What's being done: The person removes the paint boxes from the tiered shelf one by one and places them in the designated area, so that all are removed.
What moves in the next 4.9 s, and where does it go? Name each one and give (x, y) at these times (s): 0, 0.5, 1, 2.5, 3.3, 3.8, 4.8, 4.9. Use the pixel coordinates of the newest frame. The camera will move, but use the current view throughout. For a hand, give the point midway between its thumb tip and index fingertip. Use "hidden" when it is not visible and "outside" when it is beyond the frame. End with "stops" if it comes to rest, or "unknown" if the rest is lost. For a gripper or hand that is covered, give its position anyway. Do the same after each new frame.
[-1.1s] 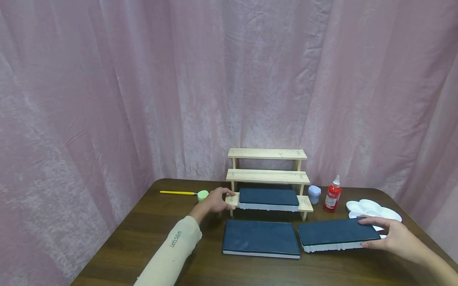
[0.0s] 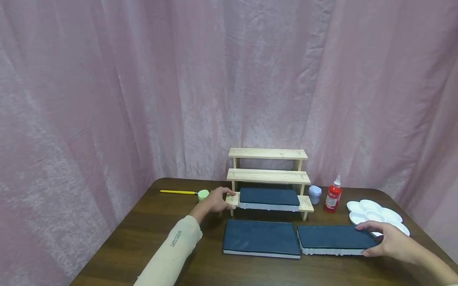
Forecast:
dark blue paint box with white base: (336, 239) (337, 239) (336, 240) (326, 239) stops
right hand: (355, 239) (356, 242) (355, 242) (320, 210) (296, 201) (287, 199) (282, 199) (281, 199)

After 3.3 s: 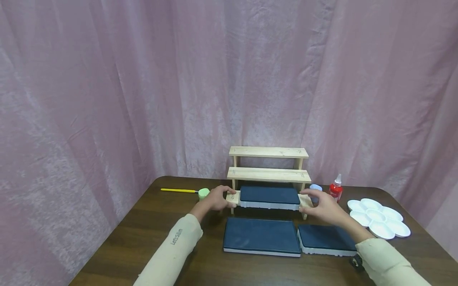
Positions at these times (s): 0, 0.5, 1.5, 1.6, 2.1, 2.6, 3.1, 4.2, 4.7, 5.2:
dark blue paint box with white base: (270, 196) (270, 196) (270, 196) (270, 196) (270, 196) (272, 196) (272, 197) (277, 202) (279, 207) (277, 216)
right hand: (297, 200) (287, 198) (282, 198) (282, 198) (284, 198) (288, 198) (289, 198) (296, 202) (299, 206) (298, 214)

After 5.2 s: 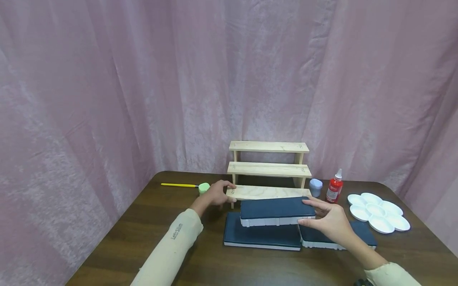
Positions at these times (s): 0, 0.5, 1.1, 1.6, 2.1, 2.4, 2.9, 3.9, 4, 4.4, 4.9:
dark blue paint box with white base: (278, 211) (276, 218) (275, 227) (273, 234) (269, 240) (267, 244) (267, 247) (267, 256) stops
right hand: (298, 209) (296, 215) (295, 221) (292, 226) (289, 231) (287, 233) (286, 240) (289, 252) (290, 252) (289, 256) (289, 261)

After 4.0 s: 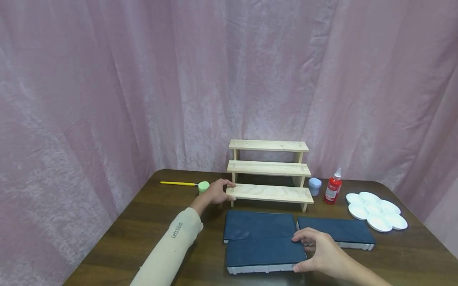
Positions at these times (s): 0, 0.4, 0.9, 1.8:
right hand: (290, 250) (289, 254) (289, 259) (291, 265)

